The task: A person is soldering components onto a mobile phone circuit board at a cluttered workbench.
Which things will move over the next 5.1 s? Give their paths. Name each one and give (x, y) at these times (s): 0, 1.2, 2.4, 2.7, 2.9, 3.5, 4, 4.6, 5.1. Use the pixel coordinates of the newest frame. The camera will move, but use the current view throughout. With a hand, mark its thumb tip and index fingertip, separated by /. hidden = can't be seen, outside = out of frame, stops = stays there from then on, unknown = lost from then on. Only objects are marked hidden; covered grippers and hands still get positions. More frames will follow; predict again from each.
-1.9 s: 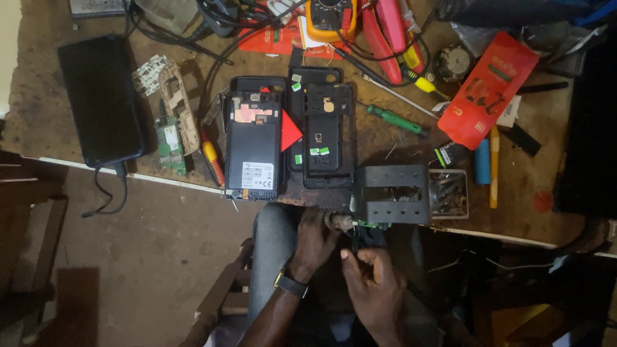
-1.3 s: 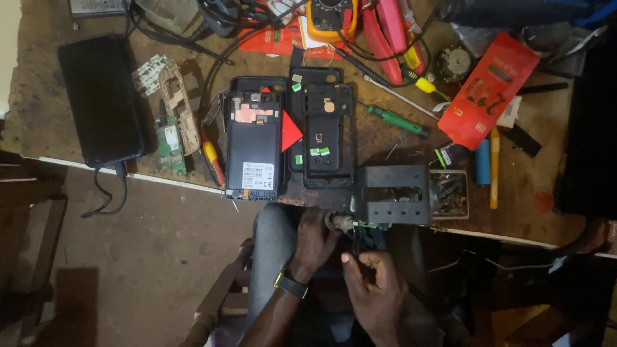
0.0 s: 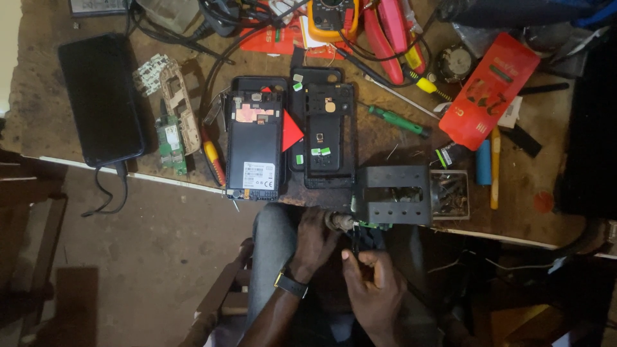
hot air gun with metal nozzle: (339, 221) (339, 221) (339, 222) (339, 221) (339, 221) (339, 222) (339, 221) (339, 221) (324, 237)
left hand: (339, 226)/(337, 220) (338, 226)/(336, 222) (339, 226)/(337, 220) (339, 224)/(334, 222) (339, 226)/(336, 217) (340, 225)/(337, 218) (340, 226)/(334, 222) (338, 226)/(335, 220) (336, 239)/(329, 226)
right hand: (346, 258)/(358, 263) (347, 257)/(359, 264) (345, 259)/(358, 263) (347, 257)/(359, 263) (347, 258)/(358, 262) (347, 258)/(360, 263) (347, 257)/(358, 262) (357, 262)/(368, 263) (460, 274)/(470, 279)

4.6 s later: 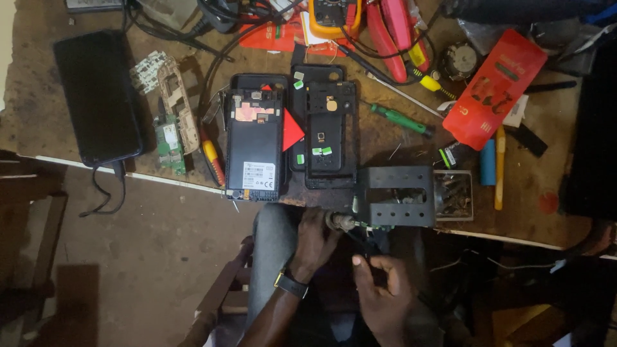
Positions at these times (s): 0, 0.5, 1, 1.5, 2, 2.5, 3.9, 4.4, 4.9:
hot air gun with metal nozzle: (340, 221) (326, 237) (319, 298) (578, 294) outside outside hidden hidden hidden
black tweezers: (364, 250) hidden hidden hidden hidden hidden (525, 197) stops
left hand: (339, 225)/(336, 219) (338, 239)/(331, 226) (374, 303)/(371, 284) (601, 331)/(582, 317) outside (500, 320)/(500, 296) (368, 257)/(367, 255) (344, 236)/(347, 219) (353, 232)/(357, 224)
right hand: (359, 263)/(370, 263) (463, 274)/(473, 280) (527, 275)/(534, 261) outside (565, 292)/(605, 270) outside (441, 271)/(434, 270) (366, 234)/(367, 233) (367, 232)/(364, 228)

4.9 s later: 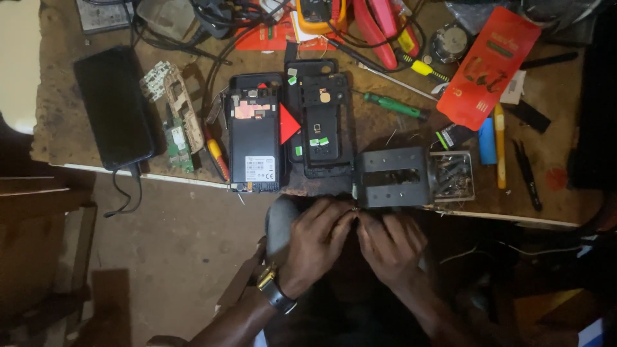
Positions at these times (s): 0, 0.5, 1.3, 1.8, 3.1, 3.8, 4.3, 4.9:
left hand: (350, 217)/(354, 209) (351, 216)/(353, 208) (349, 213)/(352, 215) (338, 211)/(342, 215) (349, 211)/(350, 215) (350, 217)/(351, 213) (348, 215)/(350, 213) (348, 242)/(346, 241)
right hand: (365, 217)/(362, 213) (376, 244)/(383, 242) (382, 227)/(384, 221) (384, 227)/(386, 220) (383, 234)/(388, 225) (366, 222)/(362, 216) (371, 230)/(374, 227) (424, 245)/(411, 265)

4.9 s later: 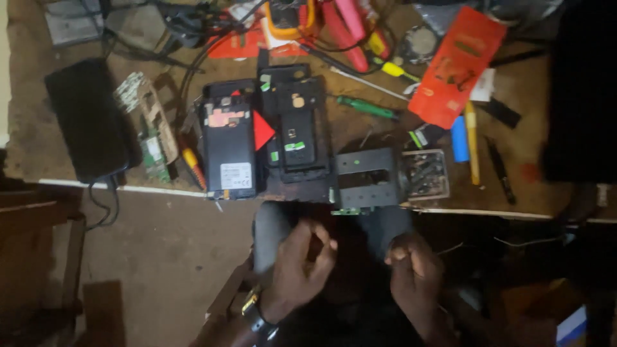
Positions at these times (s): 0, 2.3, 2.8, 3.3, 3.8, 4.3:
soldering iron: hidden outside outside outside (487, 285) (411, 274)
left hand: (329, 245)/(327, 244) outside (615, 327)/(598, 309) outside/(608, 334) (501, 298)/(492, 301) (432, 283)/(432, 285)
right hand: (404, 245)/(392, 264) outside (599, 301)/outside (597, 337)/(589, 326) (560, 311)/(551, 297) (456, 145)/(435, 144)

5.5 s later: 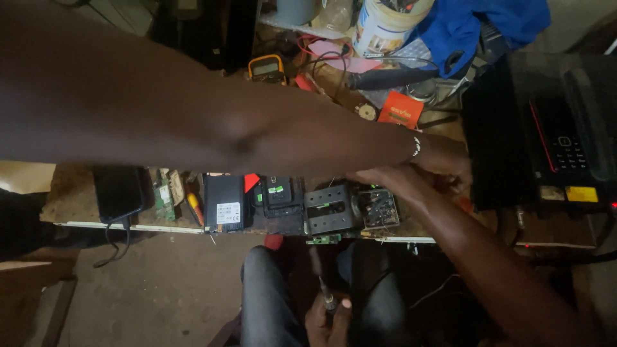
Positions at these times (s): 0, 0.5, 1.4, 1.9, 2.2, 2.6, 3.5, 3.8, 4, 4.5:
soldering iron: (329, 301) (330, 307) (410, 310) (505, 288) (533, 243) (535, 241) (529, 245) (530, 248) (528, 247) (532, 249)
left hand: (347, 299)/(349, 307) (348, 306)/(349, 312) (411, 327)/(414, 323) (502, 306)/(494, 312) (534, 260)/(528, 263) (539, 259)/(531, 276) (545, 265)/(528, 266) (552, 268)/(530, 263) (552, 270)/(530, 263) (548, 266)/(535, 267)
right hand: (347, 166)/(342, 167) (336, 163)/(326, 152) (466, 273)/(457, 263) (585, 253)/(579, 246) (598, 195)/(598, 186) (581, 199)/(581, 196) (583, 200)/(581, 195) (585, 203)/(588, 202) (588, 203)/(586, 201) (588, 208)/(581, 201)

